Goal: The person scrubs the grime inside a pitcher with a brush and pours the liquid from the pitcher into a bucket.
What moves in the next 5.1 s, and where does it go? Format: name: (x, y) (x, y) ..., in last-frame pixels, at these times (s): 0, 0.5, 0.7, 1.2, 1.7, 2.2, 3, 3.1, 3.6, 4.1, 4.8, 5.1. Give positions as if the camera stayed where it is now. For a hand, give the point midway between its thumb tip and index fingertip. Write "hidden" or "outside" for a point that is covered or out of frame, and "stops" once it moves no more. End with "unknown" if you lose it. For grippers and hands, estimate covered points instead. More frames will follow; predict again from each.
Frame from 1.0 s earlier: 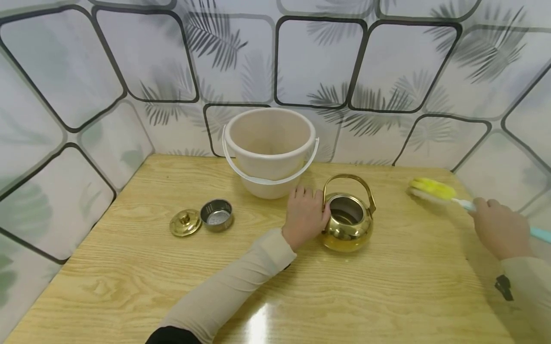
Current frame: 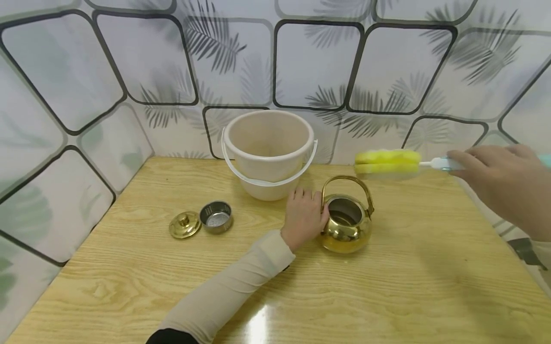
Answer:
yellow sponge brush with light blue handle: (448, 164) (415, 172) (404, 175) (387, 182) (374, 183) (368, 184) (365, 180) (366, 180) (370, 178) (372, 175) (367, 180) (368, 179)
right hand: (453, 165) (417, 174) (403, 172) (388, 182) (370, 192) (362, 196) (362, 191) (363, 191) (367, 191) (369, 189) (361, 192) (362, 192)

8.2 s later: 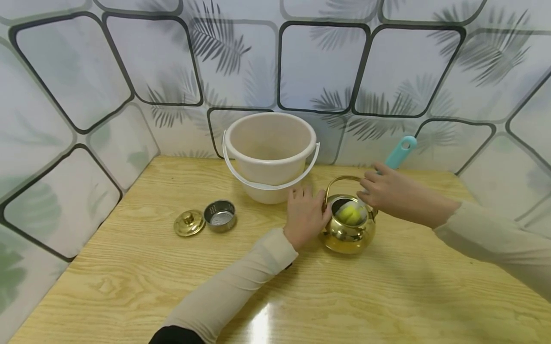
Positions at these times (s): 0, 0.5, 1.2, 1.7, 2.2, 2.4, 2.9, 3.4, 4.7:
right hand: (370, 196) (369, 197) (359, 193) (364, 190) (371, 194) (370, 196) (361, 194) (362, 191) (372, 195)

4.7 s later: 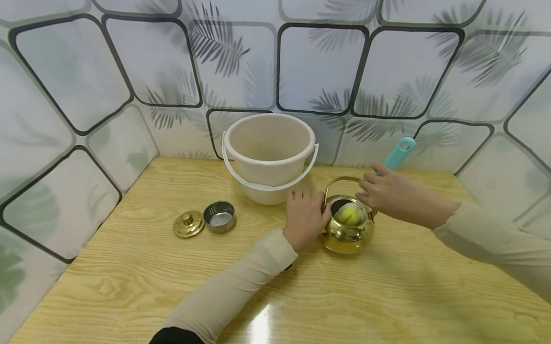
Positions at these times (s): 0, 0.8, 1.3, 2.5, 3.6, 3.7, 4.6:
right hand: (370, 197) (359, 194) (360, 193) (366, 201) (367, 189) (369, 190) (363, 198)

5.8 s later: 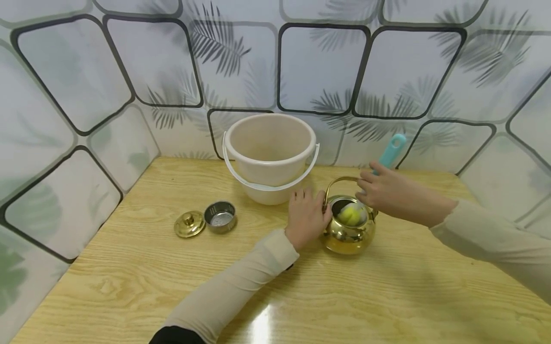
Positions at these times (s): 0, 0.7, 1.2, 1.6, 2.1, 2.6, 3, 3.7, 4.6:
yellow sponge brush with light blue handle: (372, 182) (370, 185) (366, 181) (371, 180) (375, 185) (365, 184) stops
right hand: (368, 194) (363, 198) (361, 191) (368, 194) (368, 199) (357, 196) (356, 192) (364, 191) (359, 195)

